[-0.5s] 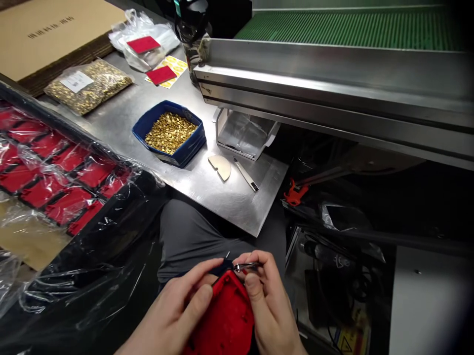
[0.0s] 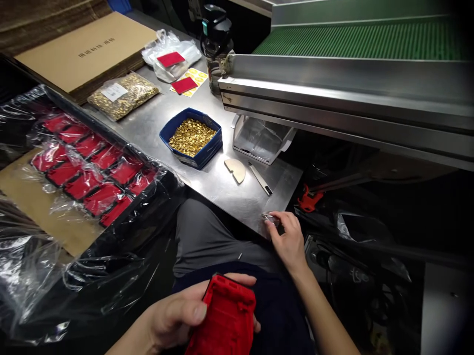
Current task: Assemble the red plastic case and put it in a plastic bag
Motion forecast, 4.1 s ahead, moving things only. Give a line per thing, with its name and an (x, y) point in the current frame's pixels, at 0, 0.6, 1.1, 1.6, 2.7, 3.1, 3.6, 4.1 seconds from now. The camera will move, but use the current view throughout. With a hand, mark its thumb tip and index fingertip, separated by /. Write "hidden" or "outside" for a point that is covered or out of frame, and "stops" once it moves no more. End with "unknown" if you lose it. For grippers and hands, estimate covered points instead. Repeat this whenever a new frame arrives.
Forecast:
red and black plastic case: (224, 319) (230, 311) (221, 310) (220, 309) (224, 309) (226, 307) (234, 311) hidden
metal nail clipper: (272, 219) (275, 262) (238, 294) (236, 292) (237, 292) (237, 291) (261, 290) (264, 281)
left hand: (204, 318)/(252, 280) (214, 302)/(249, 275) (217, 338)/(253, 283) (218, 331)/(253, 283) (223, 321)/(252, 281) (222, 328)/(252, 284) (225, 337)/(255, 289) unknown
right hand: (269, 219)/(268, 214) (268, 268)/(269, 253) (245, 305)/(236, 289) (246, 300)/(237, 288) (247, 298)/(240, 289) (247, 297)/(241, 286) (261, 290)/(259, 285) (265, 287)/(264, 276)

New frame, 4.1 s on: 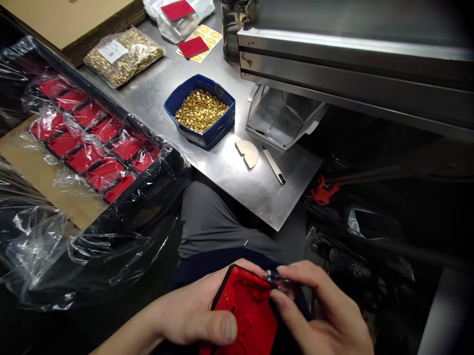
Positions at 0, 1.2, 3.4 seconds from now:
metal nail clipper: (280, 280) (250, 284) (249, 292)
right hand: (281, 287)/(281, 275) (261, 294)/(249, 287) (253, 306)/(248, 289)

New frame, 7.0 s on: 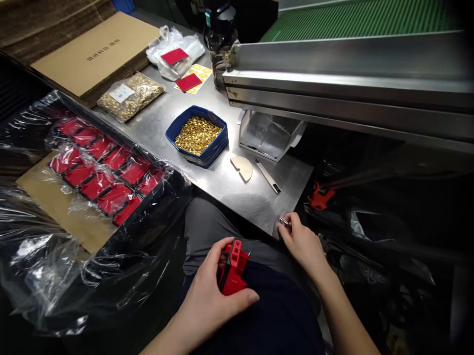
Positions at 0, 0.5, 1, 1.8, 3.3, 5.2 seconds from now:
red and black plastic case: (233, 270) (243, 268) (243, 280) (214, 232) (223, 236) (203, 291)
metal nail clipper: (285, 223) (276, 285) (280, 256) (261, 207) stops
beige half-round pad: (242, 168) (242, 168) (242, 168) (242, 168) (242, 168) (231, 181)
left hand: (256, 293)/(233, 241) (264, 297)/(240, 234) (222, 236)/(254, 251) (205, 221)/(224, 218) (219, 231)/(234, 224) (194, 248)/(217, 251)
right hand: (282, 226)/(287, 225) (250, 281)/(251, 292) (264, 252)/(256, 274) (263, 210)/(262, 202) (265, 229)/(259, 249) (234, 188)/(234, 189)

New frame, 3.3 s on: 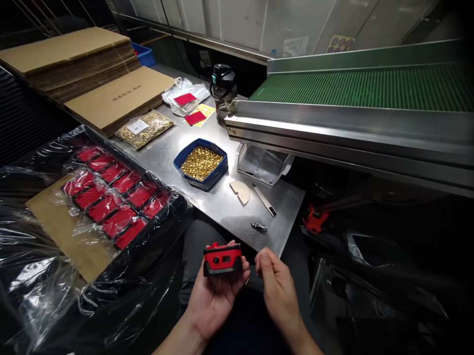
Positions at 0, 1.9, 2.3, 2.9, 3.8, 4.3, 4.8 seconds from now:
red and black plastic case: (222, 259) (202, 319) (218, 327) (223, 339) (216, 340) (217, 340) (219, 337)
beige half-round pad: (241, 191) (231, 205) (227, 351) outside (231, 335) (229, 337) (226, 348)
left hand: (219, 254)/(233, 247) (194, 272)/(216, 276) (215, 273)/(231, 281) (221, 279)/(238, 290) (215, 283)/(232, 292) (215, 281)/(232, 293) (216, 277)/(232, 290)
right hand: (261, 252)/(257, 272) (233, 212)/(233, 212) outside/(240, 352) outside outside outside outside

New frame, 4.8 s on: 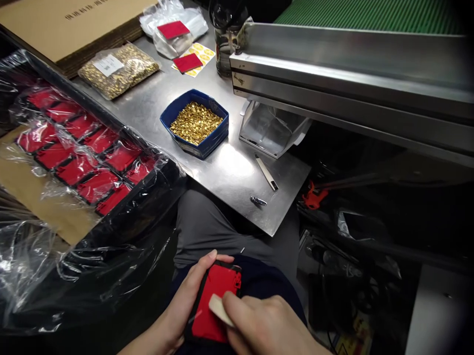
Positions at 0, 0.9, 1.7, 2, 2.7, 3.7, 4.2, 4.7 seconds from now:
red and black plastic case: (215, 302) (210, 301) (206, 306) (206, 301) (208, 303) (191, 283) (186, 263) (175, 291)
beige half-round pad: (221, 310) (228, 294) (219, 300) (216, 293) (219, 319) (238, 167) stops
orange air blow gun: (313, 197) (313, 197) (313, 197) (313, 197) (313, 197) (313, 197) (307, 200) (270, 292)
left hand: (213, 249)/(228, 259) (209, 251)/(225, 259) (207, 254)/(225, 264) (209, 253)/(225, 262) (209, 252)/(226, 260) (166, 255)/(197, 244) (171, 236)/(198, 232) (157, 266)/(173, 250)
right hand: (242, 326)/(236, 322) (236, 314)/(236, 317) (230, 324)/(231, 322) (229, 319)/(229, 317) (233, 327)/(234, 325) (297, 172)/(291, 165) (315, 200)/(307, 188) (284, 300)/(266, 289)

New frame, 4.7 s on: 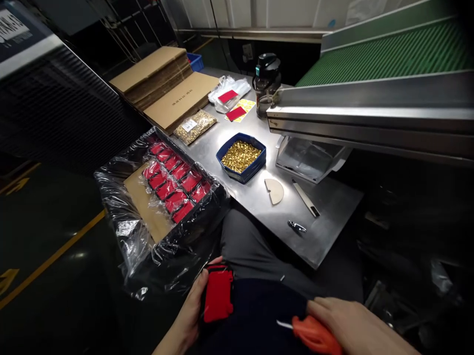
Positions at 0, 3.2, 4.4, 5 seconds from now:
red and black plastic case: (218, 295) (256, 258) (275, 207) (270, 202)
orange air blow gun: (315, 334) (386, 225) stops
left hand: (207, 266)/(217, 258) (254, 230)/(266, 236) (265, 180)/(268, 181) (334, 199)/(334, 205)
right hand: (332, 348)/(308, 327) (384, 249)/(391, 247) (288, 150)/(293, 149) (369, 211)/(347, 219)

